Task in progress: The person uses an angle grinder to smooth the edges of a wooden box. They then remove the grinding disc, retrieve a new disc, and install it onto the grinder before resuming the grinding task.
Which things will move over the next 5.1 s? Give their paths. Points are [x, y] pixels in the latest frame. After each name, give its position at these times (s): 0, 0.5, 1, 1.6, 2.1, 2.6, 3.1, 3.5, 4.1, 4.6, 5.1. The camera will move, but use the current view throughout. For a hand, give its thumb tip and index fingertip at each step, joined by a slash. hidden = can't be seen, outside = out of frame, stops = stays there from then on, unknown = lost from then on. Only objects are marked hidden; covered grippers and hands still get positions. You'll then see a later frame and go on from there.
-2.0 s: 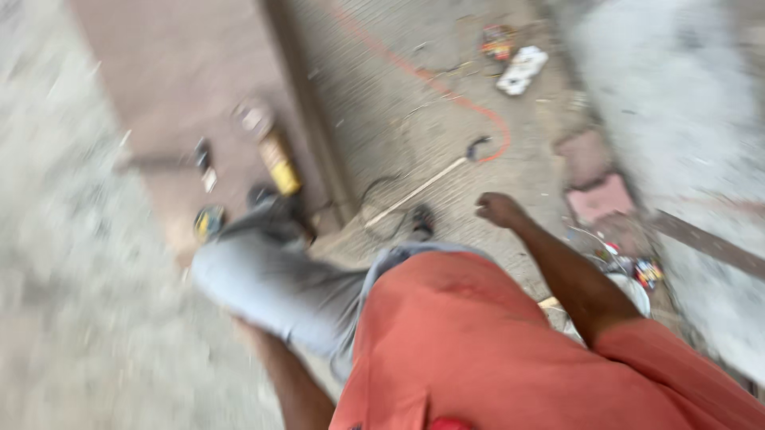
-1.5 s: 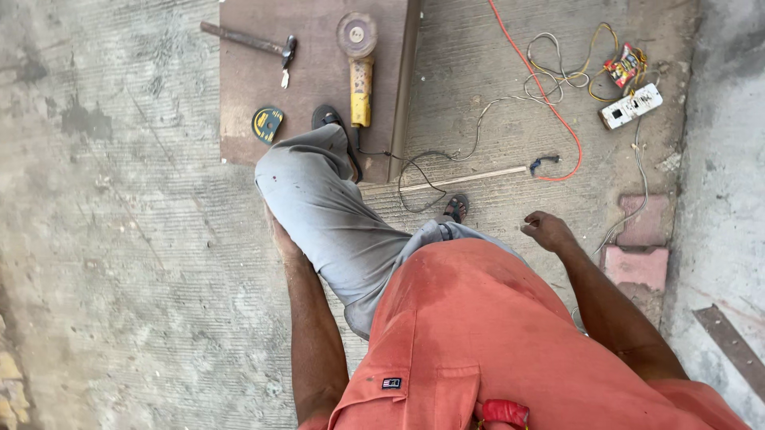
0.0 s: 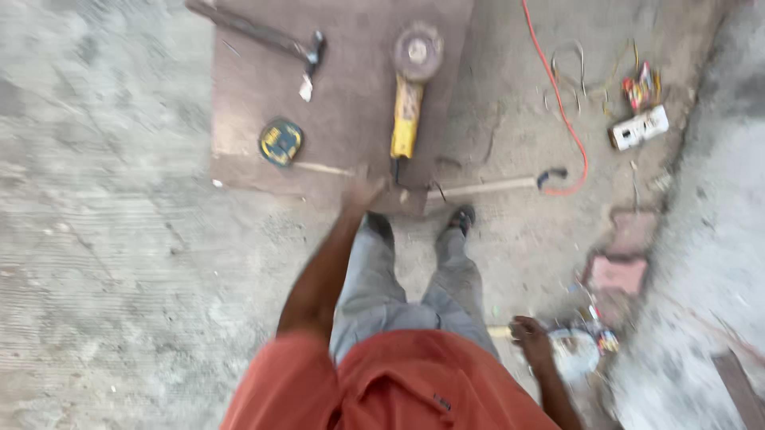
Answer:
yellow angle grinder: [409, 100] [410, 108] [462, 283] outside outside outside outside outside outside outside outside
worn purple sanding disc: [417, 51] [410, 56] [499, 242] [640, 421] outside outside outside outside outside outside outside
round metal lock nut: [417, 51] [410, 56] [499, 241] [642, 425] outside outside outside outside outside outside outside
left hand: [395, 176]/[367, 153] [427, 125]/[404, 117] [461, 309]/[460, 281] outside outside/[526, 410] outside outside/[470, 428] outside outside outside/[499, 418] outside
right hand: [509, 316]/[508, 306] [450, 357]/[455, 354] [488, 274]/[512, 251] [613, 429]/[594, 389] outside/[508, 428] outside/[495, 412] outside outside/[476, 419] outside/[492, 416] outside/[475, 419] [496, 429]/[474, 414]

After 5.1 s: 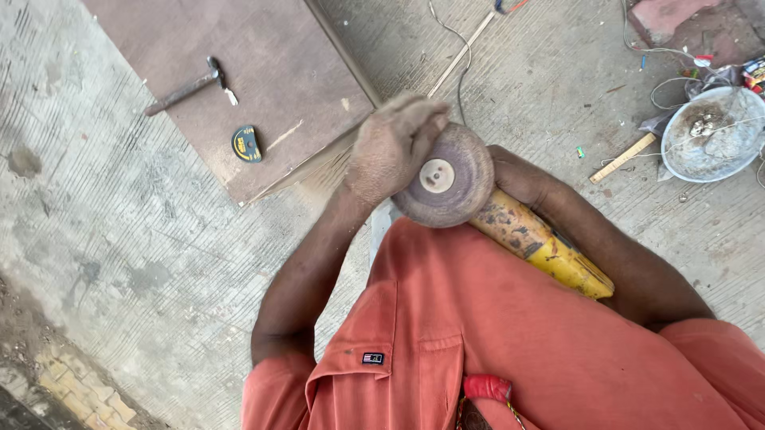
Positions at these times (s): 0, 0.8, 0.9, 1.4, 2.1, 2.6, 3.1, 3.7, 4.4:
yellow angle grinder: [504, 220] [516, 226] [514, 226] [525, 229] [521, 220] [480, 207] [473, 209] [529, 202] [562, 195]
worn purple sanding disc: [439, 176] [457, 173] [458, 176] [479, 172] [492, 148] [460, 127] [453, 132] [504, 127] [507, 135]
round metal lock nut: [436, 176] [456, 173] [455, 176] [486, 176] [499, 146] [462, 117] [454, 123] [514, 123] [425, 91]
left hand: [428, 126]/[429, 111] [402, 188]/[393, 166] [415, 179]/[411, 154] [480, 250]/[502, 210] [475, 218]/[502, 146] [420, 193]/[457, 129] [413, 183]/[443, 122] [498, 147]/[524, 112] [405, 73]/[423, 72]
right hand: [462, 165]/[450, 177] [479, 168]/[463, 171] [480, 163]/[461, 166] [501, 159]/[479, 161] [517, 144]/[494, 140] [491, 131]/[471, 134] [478, 129]/[460, 128] [525, 117]/[498, 114] [526, 127]/[506, 123]

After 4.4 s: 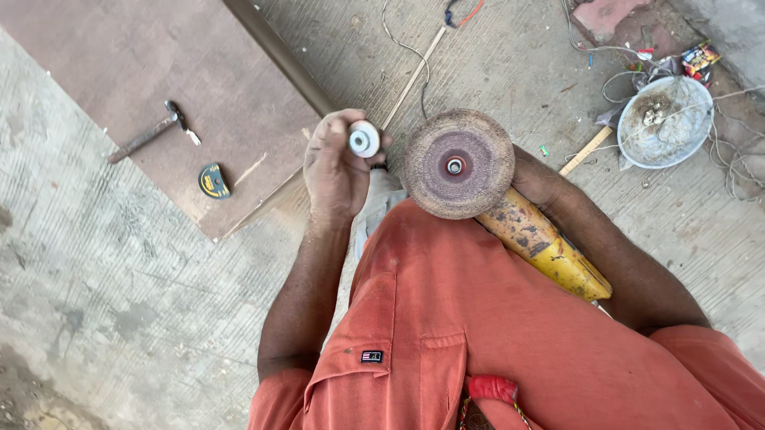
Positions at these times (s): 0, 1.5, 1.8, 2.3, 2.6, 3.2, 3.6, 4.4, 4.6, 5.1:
yellow angle grinder: [514, 220] [500, 197] [470, 199] [417, 195] [385, 180] [434, 167] [427, 171] [435, 179] stops
worn purple sanding disc: [457, 165] [270, 155] [253, 150] stops
dark sanding disc with green and yellow label: [214, 182] [214, 182] [217, 184] [224, 134] [202, 96] [302, 139] [329, 147] [350, 158] [349, 160] [346, 174]
left hand: [341, 126]/[360, 122] [255, 153]/[260, 164] [216, 184]/[209, 199] [225, 151]/[225, 158] [203, 133]/[190, 132] [296, 184]/[285, 187] [320, 198]/[334, 162] [307, 182]/[295, 173] [316, 169]/[317, 170] [322, 167]/[328, 165]
right hand: [471, 158]/[455, 153] [450, 145]/[455, 139] [421, 149]/[435, 149] [358, 130]/[372, 136] [317, 119]/[317, 138] [413, 95]/[379, 118] [406, 135]/[360, 112] [375, 161]/[347, 124] [374, 165]/[349, 126] [368, 178]/[340, 138]

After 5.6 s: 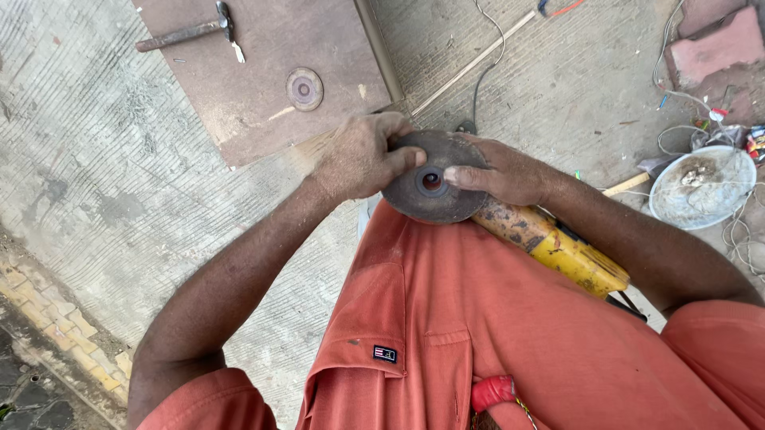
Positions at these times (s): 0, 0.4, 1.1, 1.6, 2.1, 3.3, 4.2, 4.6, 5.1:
dark sanding disc with green and yellow label: [433, 179] [444, 166] [438, 165] [441, 155] [434, 155] [451, 143] [447, 155] [442, 152] [447, 156]
left hand: [422, 157]/[408, 147] [429, 156]/[406, 153] [410, 165]/[405, 169] [410, 167]/[402, 194] [408, 169]/[411, 188] [425, 156]/[414, 181] [427, 112]/[422, 133] [418, 116]/[419, 132] [425, 130]/[417, 128]
right hand: [450, 180]/[431, 145] [461, 165]/[452, 150] [458, 170]/[444, 154] [458, 158]/[448, 144] [446, 158]/[447, 135] [479, 132]/[460, 128] [487, 154]/[458, 140] [481, 168]/[456, 135] [481, 163]/[460, 143]

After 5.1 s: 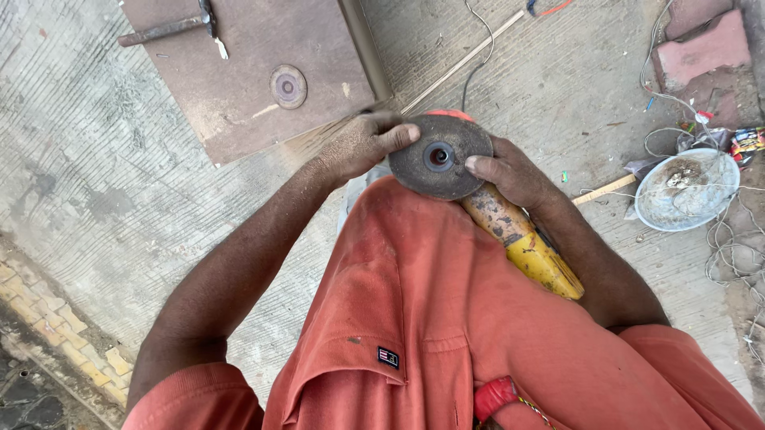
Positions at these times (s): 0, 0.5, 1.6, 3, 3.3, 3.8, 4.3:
dark sanding disc with green and yellow label: [439, 156] [447, 163] [443, 164] [430, 170] stops
round metal lock nut: hidden hidden [413, 135] [428, 172] [427, 176] [417, 165] [424, 170]
left hand: [416, 130]/[409, 128] [427, 140]/[413, 146] [413, 145]/[422, 123] [435, 182]/[407, 123] [431, 180]/[409, 122] [416, 163]/[410, 129] [428, 172]/[406, 122]
right hand: [472, 164]/[451, 144] [475, 160]/[457, 147] [463, 151]/[454, 150] [448, 161]/[443, 149] [449, 176]/[443, 152] [469, 191]/[442, 150] [452, 180]/[444, 158]

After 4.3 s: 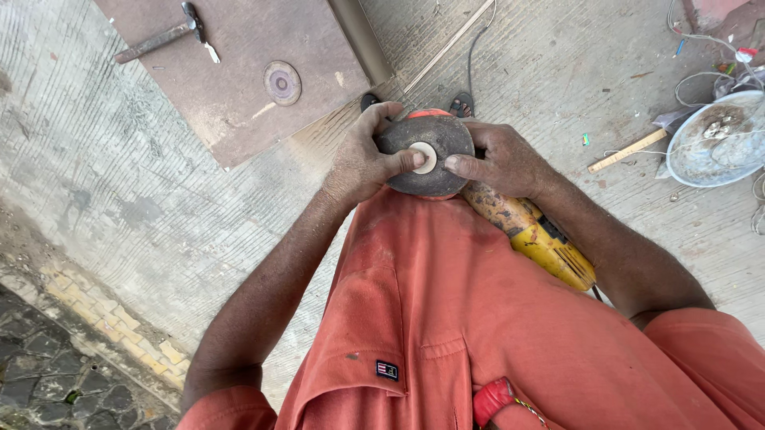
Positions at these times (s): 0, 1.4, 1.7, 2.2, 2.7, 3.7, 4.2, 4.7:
yellow angle grinder: [502, 209] [506, 217] [504, 219] [515, 218] [516, 198] [400, 206] [388, 193] [395, 190]
dark sanding disc with green and yellow label: [423, 156] [440, 155] [443, 158] [457, 154] [455, 144] [322, 212] [306, 190] [298, 175]
round metal lock nut: [421, 158] [437, 155] [440, 156] [454, 154] [452, 143] [329, 216] [306, 196] [299, 176]
left hand: [424, 160]/[398, 108] [439, 152]/[421, 122] [443, 157]/[424, 127] [455, 155]/[445, 119] [453, 142]/[442, 110] [323, 216]/[301, 198] [301, 198]/[266, 175] [294, 179]/[261, 158]
right hand: [449, 168]/[441, 142] [460, 159]/[448, 147] [464, 163]/[453, 144] [471, 163]/[460, 135] [472, 166]/[456, 139] [336, 213]/[303, 185] [301, 159]/[286, 148] [363, 219]/[270, 156]

